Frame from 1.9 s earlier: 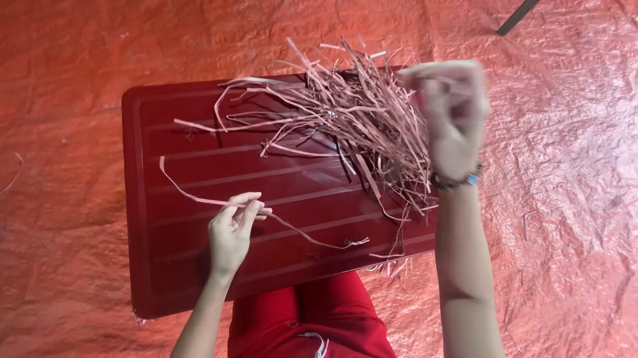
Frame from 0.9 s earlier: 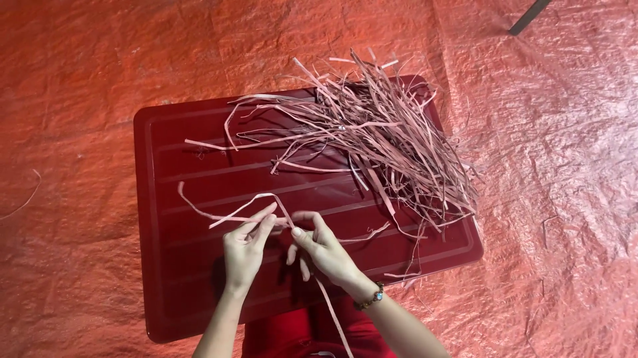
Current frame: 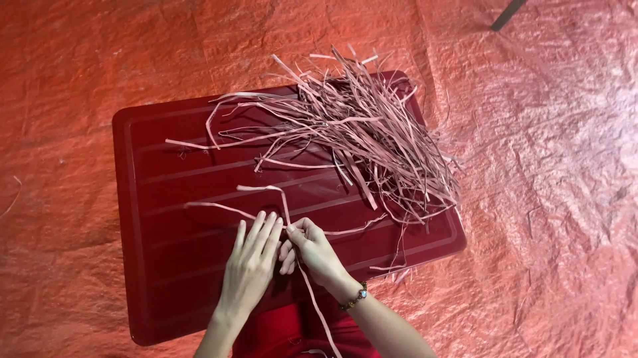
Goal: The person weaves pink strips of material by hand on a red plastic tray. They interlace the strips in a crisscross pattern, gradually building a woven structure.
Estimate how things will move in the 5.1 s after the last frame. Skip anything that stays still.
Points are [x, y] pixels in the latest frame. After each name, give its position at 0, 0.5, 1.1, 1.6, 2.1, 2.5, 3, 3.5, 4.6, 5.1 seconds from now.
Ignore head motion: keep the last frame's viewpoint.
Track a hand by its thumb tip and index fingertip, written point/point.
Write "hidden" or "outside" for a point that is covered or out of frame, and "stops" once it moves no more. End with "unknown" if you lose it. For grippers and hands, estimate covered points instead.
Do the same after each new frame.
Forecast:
pink strip with pale bent tip: [295, 249] [292, 249] [291, 237] [290, 232] [288, 226] [288, 227] [288, 224] [285, 221] stops
left hand: [270, 245]/[280, 220] [264, 255]/[287, 225] [265, 250]/[284, 218] [268, 251]/[289, 222] [276, 252]/[289, 223] [302, 256]/[284, 223] stops
right hand: [289, 226]/[289, 235] [284, 234]/[293, 227] [290, 247]/[299, 247] [288, 248]/[294, 249] [277, 193]/[282, 185] [250, 180]/[260, 178] [269, 176]/[270, 183] [263, 167]/[264, 170] [263, 165]/[256, 139] [390, 128]/[391, 124]

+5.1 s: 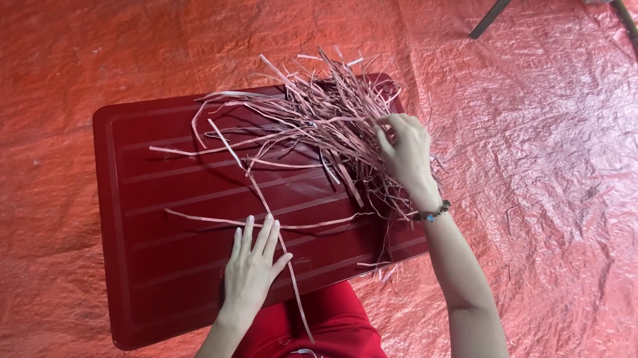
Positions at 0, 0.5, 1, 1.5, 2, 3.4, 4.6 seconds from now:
thin pink strip: hidden [382, 128] [391, 135] [314, 210] [327, 216] [311, 220] [310, 211]
left hand: [289, 255]/[274, 221] [291, 255]/[275, 222] [290, 256]/[275, 222] [292, 253]/[275, 225] [230, 235]/[232, 224] [294, 258]/[278, 230] [286, 258]/[282, 226]
right hand: [378, 129]/[379, 125] [381, 124]/[382, 128] [410, 126]/[399, 118] [344, 218]/[315, 206] [365, 219]/[333, 212] [300, 231]/[312, 235] [317, 232]/[308, 216]

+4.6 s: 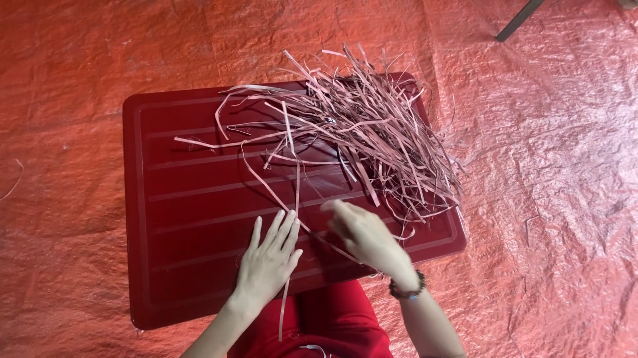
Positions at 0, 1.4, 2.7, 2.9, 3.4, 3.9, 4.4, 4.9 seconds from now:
thin pink strip: [327, 206] [331, 195] [285, 213] stops
right hand: [333, 227]/[324, 211] [358, 195]/[339, 205] [306, 199]/[315, 198] [304, 204]/[309, 202] [309, 207]/[315, 205] [306, 205]/[311, 202] [396, 152]/[398, 148] [384, 147]/[393, 142]

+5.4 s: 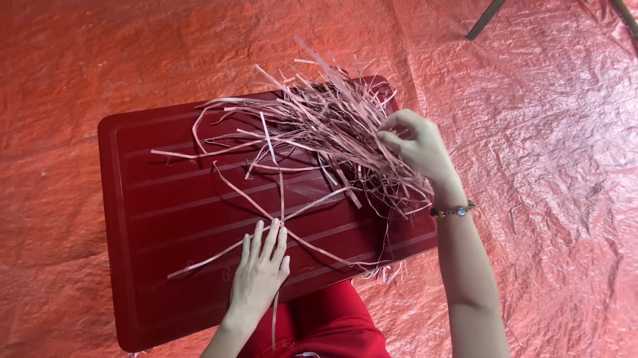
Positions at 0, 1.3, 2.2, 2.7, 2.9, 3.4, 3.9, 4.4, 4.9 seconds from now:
flat pink strip: [379, 134] [302, 246] [293, 254] [294, 254] [290, 252] [305, 239] [307, 238] [326, 224] [310, 232]
left hand: [285, 258]/[283, 228] [301, 271]/[282, 228] [284, 255]/[284, 230] [282, 255]/[285, 230] [282, 254]/[284, 228] [273, 257]/[284, 229] [273, 256]/[284, 225] [282, 254]/[287, 232] [284, 255]/[286, 230]
right hand: [377, 136]/[381, 137] [306, 247]/[300, 248] [345, 237]/[333, 240] [337, 244]/[328, 237] [303, 250]/[305, 233] [385, 221]/[390, 229] [379, 221]/[387, 228] [402, 211]/[404, 217] [374, 227]/[383, 235]

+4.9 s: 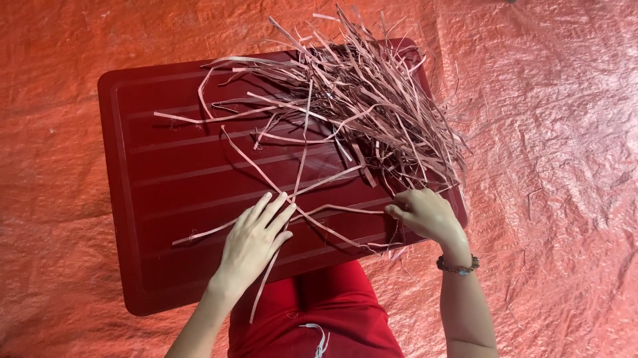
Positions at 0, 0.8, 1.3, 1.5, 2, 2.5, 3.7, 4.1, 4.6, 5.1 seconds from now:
flat pink strip: [319, 209] [312, 223] [322, 209] [322, 206] [345, 208] [350, 204] [341, 211] [331, 206] [329, 204] [326, 203]
right hand: [388, 209]/[396, 218] [376, 220]/[383, 233] [394, 213]/[398, 224] [388, 214]/[393, 225] [355, 207]/[367, 210] [330, 204]/[332, 208] [328, 211]/[328, 196] [337, 203]/[332, 203] [385, 178]/[384, 170] [302, 228]/[301, 206]

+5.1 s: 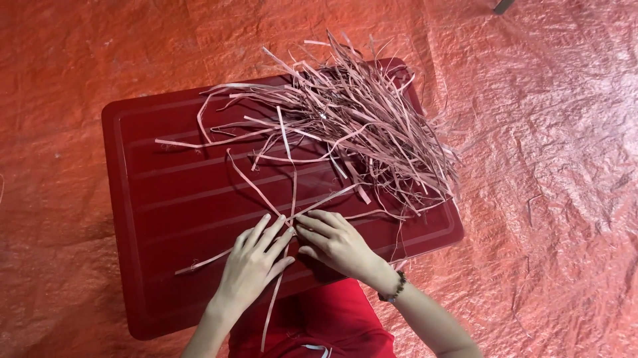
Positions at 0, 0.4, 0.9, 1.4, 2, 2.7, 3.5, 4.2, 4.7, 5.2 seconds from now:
flat pink strip: [321, 224] [325, 234] [325, 234] [325, 234] [325, 234] [313, 266] [298, 266] [287, 271] [284, 271] [291, 266]
red plastic tray: [278, 193] [278, 193] [270, 207] [272, 229] [266, 229] stops
left hand: [291, 257]/[291, 230] [292, 259]/[292, 230] [293, 274]/[293, 241] [289, 300]/[294, 262] [285, 301]/[289, 267] [278, 301]/[285, 267] [268, 303]/[274, 270] [272, 306]/[270, 271] [252, 293]/[265, 276] [258, 290]/[266, 275]
right hand: [298, 249]/[297, 228] [326, 316]/[316, 300] [309, 313]/[320, 308] [308, 344]/[296, 340] [363, 352]/[347, 345] [317, 265]/[319, 262] [299, 265]/[298, 260] [294, 268]/[287, 256] [297, 267]/[287, 253] [299, 271]/[273, 259]

